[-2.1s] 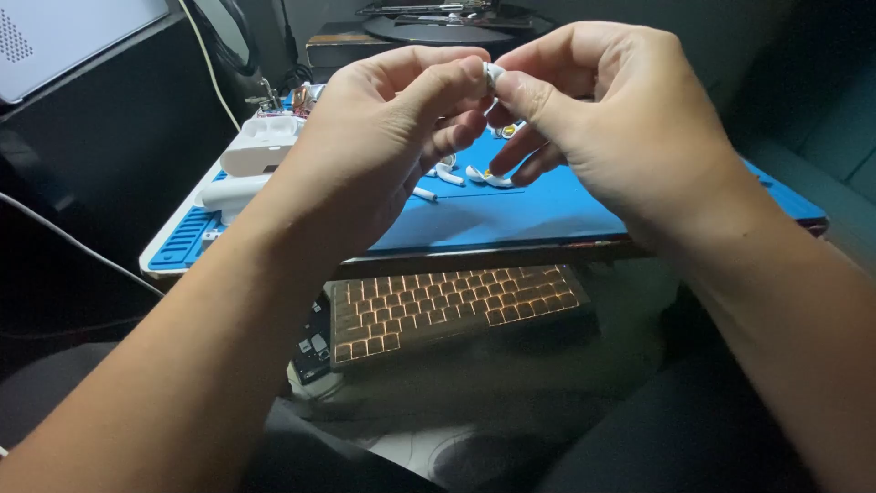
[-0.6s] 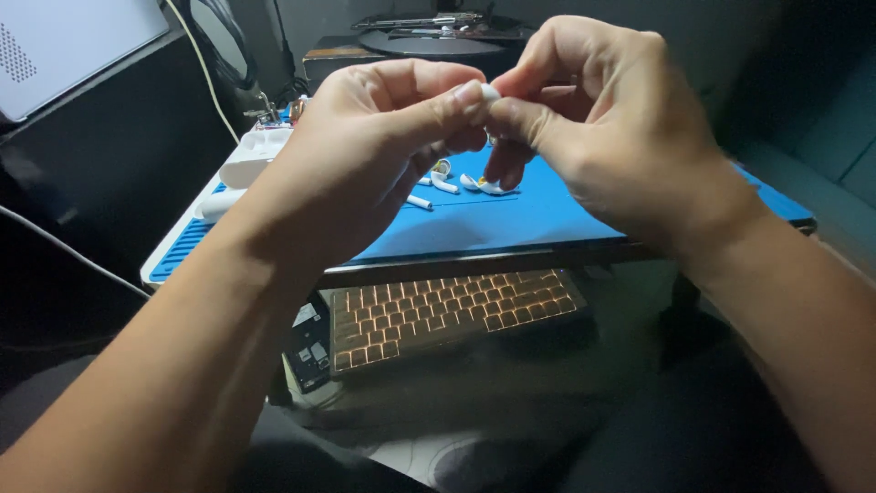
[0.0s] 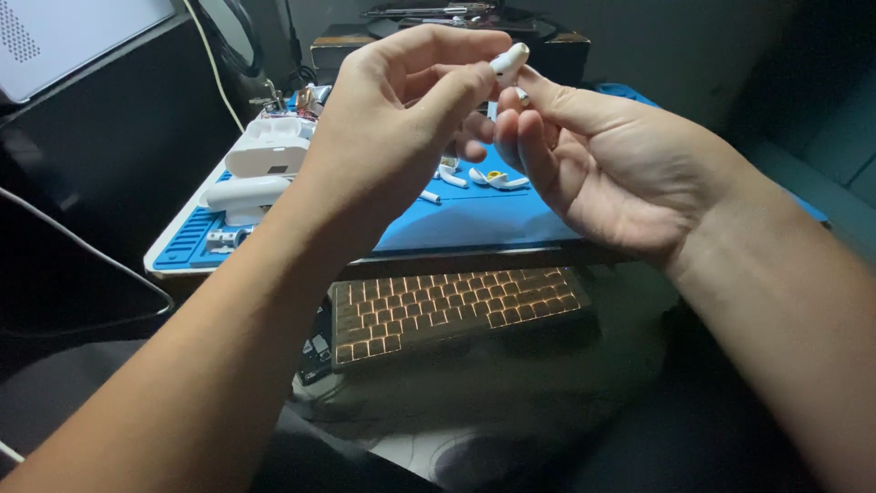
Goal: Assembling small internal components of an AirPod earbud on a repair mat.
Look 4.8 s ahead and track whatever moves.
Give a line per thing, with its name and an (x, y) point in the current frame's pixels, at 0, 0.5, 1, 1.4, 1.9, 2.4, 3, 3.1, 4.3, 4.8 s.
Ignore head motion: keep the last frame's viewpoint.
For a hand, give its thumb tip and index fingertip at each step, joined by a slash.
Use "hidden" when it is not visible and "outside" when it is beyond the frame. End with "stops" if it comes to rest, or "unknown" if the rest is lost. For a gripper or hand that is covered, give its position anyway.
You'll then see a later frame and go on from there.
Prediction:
white earbud with ear tip: (509, 63) (511, 65) (516, 75) (543, 144) (556, 169) stops
white earbud with split shell: (497, 179) (497, 179) (497, 179) (497, 179) (497, 179) (508, 172) (511, 112) (507, 110) (495, 108) (523, 70)
left hand: (496, 71)/(517, 48) (509, 78)/(519, 68) (512, 89)/(532, 75) (426, 95)/(448, 95) (493, 178)/(492, 168) (506, 179)/(495, 171) (507, 107)/(500, 109) (503, 99)/(499, 103) (484, 112)/(492, 81) (525, 79)/(511, 62)
right hand: (522, 70)/(498, 81) (520, 85)/(496, 101) (525, 108)/(488, 111) (545, 148)/(560, 147) (504, 191)/(506, 163) (511, 179)/(511, 171) (513, 113)/(513, 106) (512, 109)/(510, 90) (502, 113)/(490, 105) (534, 72)/(507, 71)

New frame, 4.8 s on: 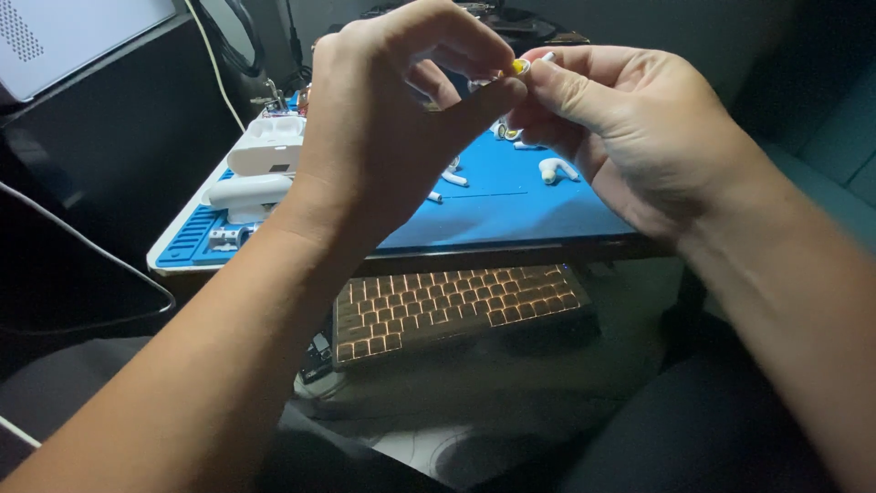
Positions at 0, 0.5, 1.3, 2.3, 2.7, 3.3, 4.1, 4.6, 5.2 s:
white earbud with split shell: (520, 68) (526, 51) (504, 68) (523, 50) (505, 51) (512, 62) (518, 54) (525, 94) (513, 74)
left hand: (524, 79)/(510, 62) (532, 68)/(513, 36) (488, 55)/(500, 52) (498, 54)/(511, 36) (505, 74)/(506, 54) (512, 88)/(507, 45) (501, 77)/(502, 61) (504, 82)/(518, 89) (507, 98)/(523, 44)
right hand: (533, 72)/(505, 71) (534, 59)/(505, 54) (506, 72)/(504, 57) (501, 47)/(508, 49) (521, 59)/(510, 47) (528, 77)/(515, 62) (524, 78)/(505, 76) (529, 93)/(488, 84) (523, 84)/(486, 84)

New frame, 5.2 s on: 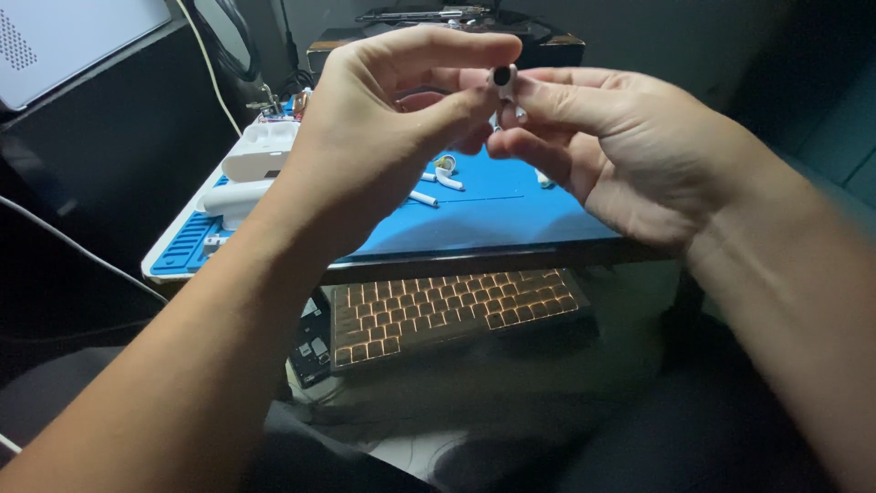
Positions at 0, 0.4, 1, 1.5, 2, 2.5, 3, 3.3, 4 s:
white earbud with split shell: (504, 81) (496, 55) (498, 63) (505, 68) (517, 88) (522, 80) (506, 59) (507, 76) (512, 174)
left hand: (498, 104)/(515, 49) (487, 86)/(470, 3) (495, 93)/(484, 31) (491, 86)/(514, 63) (510, 111)/(518, 98) (502, 91)/(526, 73) (493, 67)/(512, 62) (475, 71)/(497, 45) (501, 175)/(497, 164)
right hand: (515, 89)/(479, 89) (507, 67)/(492, 70) (509, 79)/(488, 81) (514, 83)/(486, 86) (521, 110)/(523, 116) (526, 99)/(532, 106) (508, 76)/(500, 79) (525, 77)/(501, 88) (538, 77)/(536, 80)

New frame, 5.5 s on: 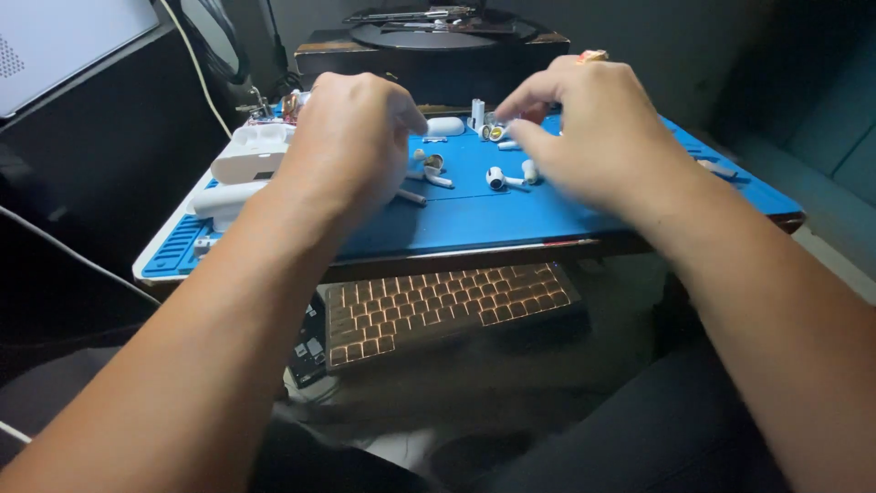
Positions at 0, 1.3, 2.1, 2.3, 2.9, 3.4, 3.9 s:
white earbud with split shell: (500, 178) (504, 68) (497, 64) (499, 61) (506, 63) (508, 36) (501, 42)
small white silicone ear tip: (419, 155) (479, 62) (480, 63) (482, 60) (490, 61) (482, 38) (479, 43)
left hand: (399, 120)/(425, 127) (471, 64)/(481, 48) (466, 58)/(487, 69) (466, 72)/(494, 62) (480, 73)/(512, 69) (464, 56)/(502, 40) (463, 58)/(490, 56)
right hand: (509, 126)/(500, 113) (498, 88)/(509, 64) (488, 91)/(494, 64) (489, 87)/(500, 66) (499, 89)/(511, 73) (509, 57)/(499, 33) (493, 71)/(506, 44)

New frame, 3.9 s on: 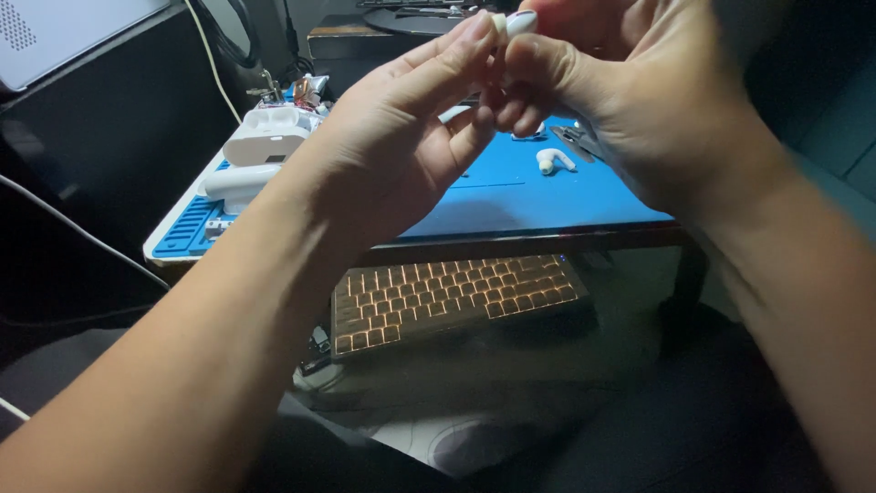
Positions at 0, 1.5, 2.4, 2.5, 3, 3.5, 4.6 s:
white earbud with split shell: (520, 23) (524, 27) (525, 44) (533, 37) (530, 27) (513, 137) hidden
small white silicone ear tip: (498, 23) (501, 26) (508, 44) (519, 36) (510, 29) (504, 148) hidden
white earbud with exposed internals: (453, 162) (453, 162) (453, 162) (453, 162) (453, 162) (453, 162) (484, 96)
left hand: (483, 38)/(509, 37) (485, 45)/(517, 43) (500, 52)/(535, 65) (502, 49)/(522, 59) (485, 50)/(514, 39) (403, 95)/(417, 95) (484, 92)/(465, 69)
right hand: (511, 54)/(524, 26) (521, 52)/(525, 29) (516, 75)/(530, 56) (519, 63)/(535, 52) (524, 56)/(537, 26) (506, 153)/(512, 133) (472, 145)/(497, 105)

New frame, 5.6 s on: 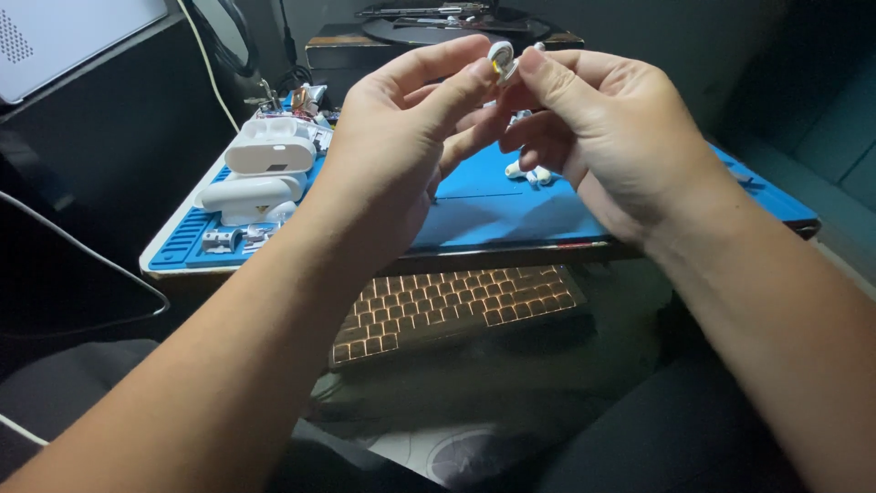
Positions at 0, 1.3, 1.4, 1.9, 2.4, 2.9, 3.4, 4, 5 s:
white earbud with exposed internals: (502, 62) (504, 69) (506, 68) (506, 71) (511, 82) (510, 86) (508, 71) (505, 53) (507, 57)
left hand: (492, 75)/(489, 48) (492, 78)/(507, 60) (499, 82)/(506, 64) (504, 81)/(516, 57) (499, 94)/(525, 46) (501, 67)/(521, 50) (499, 60)/(499, 59) (504, 73)/(498, 41) (498, 83)/(503, 62)
right hand: (524, 57)/(503, 88) (521, 69)/(501, 91) (517, 69)/(498, 91) (525, 50)/(482, 83) (527, 65)/(501, 84) (519, 48)/(497, 65) (500, 74)/(486, 60) (509, 68)/(494, 70) (512, 70)/(503, 78)

